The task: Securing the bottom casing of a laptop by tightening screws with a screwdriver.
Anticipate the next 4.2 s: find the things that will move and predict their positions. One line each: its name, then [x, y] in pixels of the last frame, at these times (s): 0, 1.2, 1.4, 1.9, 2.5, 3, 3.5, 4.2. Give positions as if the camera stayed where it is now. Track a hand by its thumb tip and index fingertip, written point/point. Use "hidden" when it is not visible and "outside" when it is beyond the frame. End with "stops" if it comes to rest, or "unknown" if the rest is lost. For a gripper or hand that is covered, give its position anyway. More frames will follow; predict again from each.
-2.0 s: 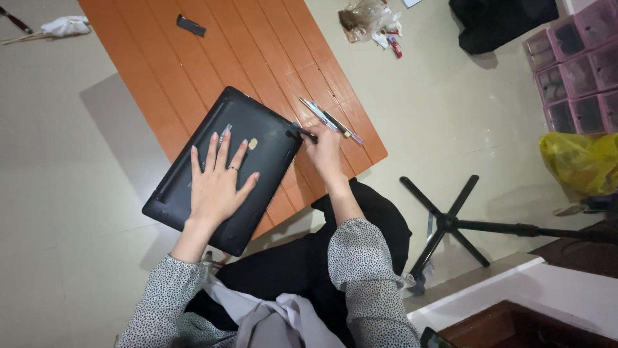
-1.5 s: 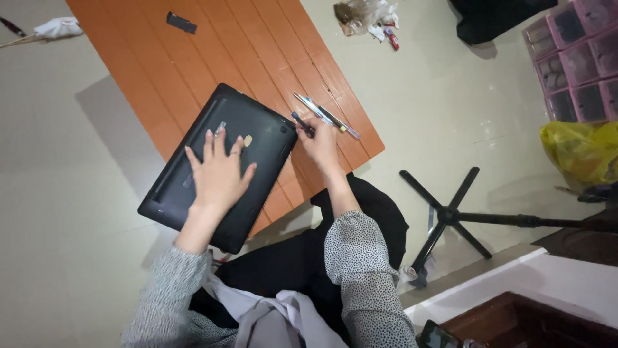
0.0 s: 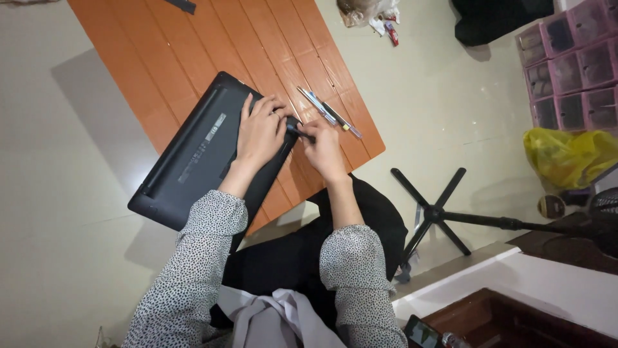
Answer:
small dark screwdriver with blue cap: [304, 134] [322, 116] [323, 118] [321, 117] [318, 115] [316, 115] [309, 112] [311, 116]
right hand: [301, 139]/[296, 132] [319, 113]/[318, 111] [319, 115]/[318, 114] [316, 115]/[315, 114] [308, 116]/[313, 115] [304, 114]/[311, 117] [302, 116]/[304, 107] [295, 119]/[308, 111]

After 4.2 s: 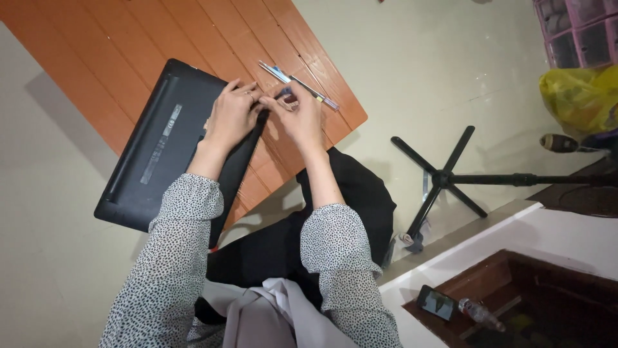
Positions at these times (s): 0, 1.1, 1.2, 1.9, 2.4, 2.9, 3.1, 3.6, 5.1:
small dark screwdriver with blue cap: [278, 97] [282, 98] [278, 95] [275, 95] [264, 97] [273, 100] stops
left hand: [264, 104]/[261, 103] [261, 106]/[259, 106] [262, 106]/[259, 106] [260, 106]/[262, 103] [256, 105]/[261, 101] [221, 83]/[226, 72] [223, 83]/[223, 66] [224, 85]/[224, 69] [259, 101]/[264, 95]
right hand: [260, 103]/[274, 92] [262, 105]/[274, 95] [263, 108]/[271, 99] [264, 108]/[274, 69] [269, 96]/[271, 91] [281, 110]/[279, 101] [277, 109]/[280, 102] [282, 108]/[283, 112] [278, 112]/[275, 107]

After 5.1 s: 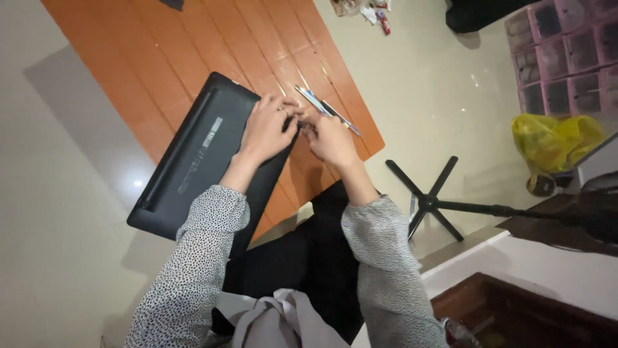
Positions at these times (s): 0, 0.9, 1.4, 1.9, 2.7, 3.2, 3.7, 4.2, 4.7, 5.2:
black laptop: [213, 164] [203, 161] [200, 159] [200, 165] [201, 163] [199, 165] [196, 170] [195, 168] [196, 166] [193, 171]
small dark screwdriver with blue cap: [306, 124] [310, 139] [317, 142] [316, 137] [309, 143] [304, 142] [310, 147] [306, 146] [310, 144] [311, 148]
left hand: [294, 122]/[299, 117] [298, 139]/[297, 134] [293, 138]/[289, 131] [294, 140]/[288, 136] [294, 146]/[291, 140] [291, 145]/[290, 140] [289, 147]/[285, 141] stops
right hand: [308, 134]/[304, 128] [307, 148]/[306, 133] [314, 146]/[313, 136] [316, 141]/[321, 131] [314, 146]/[315, 131] [314, 144]/[312, 132] [309, 150]/[315, 131] [303, 145]/[301, 142] [306, 145]/[304, 139] [306, 150]/[304, 143]

